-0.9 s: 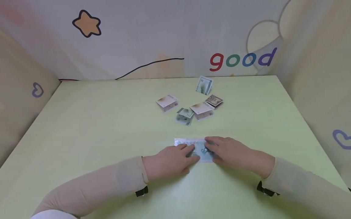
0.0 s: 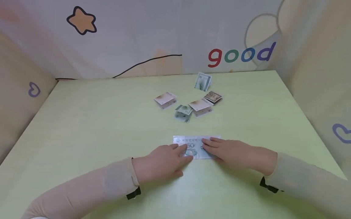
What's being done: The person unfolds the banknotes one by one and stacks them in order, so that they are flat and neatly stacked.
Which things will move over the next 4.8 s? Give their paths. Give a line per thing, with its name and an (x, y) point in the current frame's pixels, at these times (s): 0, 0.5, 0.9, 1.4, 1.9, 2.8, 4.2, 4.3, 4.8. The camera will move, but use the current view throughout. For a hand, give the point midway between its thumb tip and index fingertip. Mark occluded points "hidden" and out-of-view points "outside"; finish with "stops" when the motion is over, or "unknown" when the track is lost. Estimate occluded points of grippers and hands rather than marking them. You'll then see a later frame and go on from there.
pink 20 banknote: (165, 100) (165, 100) (165, 100) (165, 100) (166, 100) (163, 102) (171, 115) (175, 117) (191, 123)
left hand: (189, 162) (179, 161) (168, 131) (163, 108) (165, 104) (157, 96) (156, 105) (160, 107) (173, 114)

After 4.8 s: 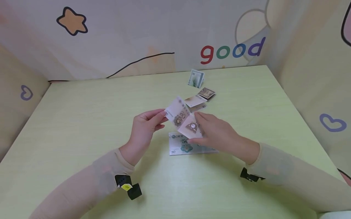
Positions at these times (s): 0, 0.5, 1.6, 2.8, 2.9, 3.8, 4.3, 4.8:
pink 20 banknote: (185, 120) (187, 121) (189, 132) (192, 142) (192, 142) stops
left hand: (168, 111) (170, 114) (180, 132) (182, 144) (182, 144) (192, 159) (193, 160) (187, 162)
right hand: (193, 127) (198, 127) (199, 131) (204, 144) (204, 145) (204, 145) (197, 146) (196, 144)

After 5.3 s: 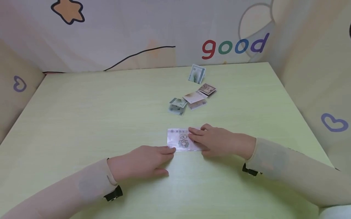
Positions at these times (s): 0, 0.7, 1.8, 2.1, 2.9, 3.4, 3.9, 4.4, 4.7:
pink 20 banknote: (195, 100) (195, 100) (200, 99) (200, 96) (196, 127) (190, 122) stops
left hand: (174, 161) (176, 156) (177, 134) (175, 122) (186, 110) (179, 108) (177, 109) (174, 110) (177, 114)
right hand: (195, 141) (208, 111) (208, 90) (212, 84) (194, 107) (195, 121) (197, 125) stops

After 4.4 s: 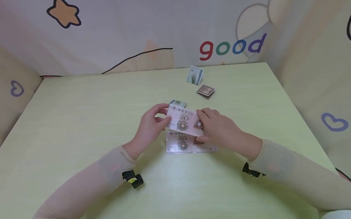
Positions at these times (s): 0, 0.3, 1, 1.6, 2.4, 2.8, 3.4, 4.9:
pink 20 banknote: (190, 122) (190, 124) (191, 131) (190, 141) (189, 141) (190, 143) stops
left hand: (173, 112) (176, 116) (181, 134) (182, 142) (179, 147) (177, 151) (175, 147) (170, 100)
right hand: (197, 124) (197, 125) (198, 132) (199, 141) (200, 145) (202, 146) stops

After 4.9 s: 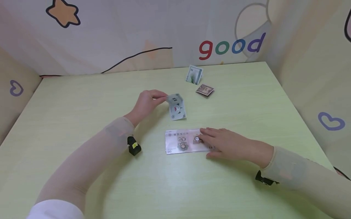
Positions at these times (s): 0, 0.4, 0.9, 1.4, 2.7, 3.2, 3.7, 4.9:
green 2 banknote: (177, 106) (177, 108) (187, 114) (190, 114) (188, 134) (188, 140) stops
left hand: (170, 99) (168, 100) (175, 106) (178, 110) (177, 134) (177, 140) (180, 151) (179, 155)
right hand: (203, 143) (202, 130) (194, 122) (197, 119) (199, 133) (202, 144) (203, 147) (202, 138)

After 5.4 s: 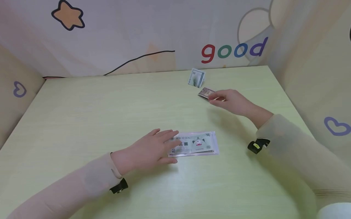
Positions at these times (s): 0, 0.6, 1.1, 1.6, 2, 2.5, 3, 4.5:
green 2 banknote: (197, 78) (197, 78) (197, 78) (196, 78) (195, 78) (195, 81) (193, 99) (193, 126)
left hand: (180, 149) (171, 142) (168, 142) (166, 144) (165, 132) (168, 120) (180, 108) (191, 117)
right hand: (209, 102) (210, 76) (207, 74) (204, 76) (204, 76) (205, 79) (204, 95) (195, 126)

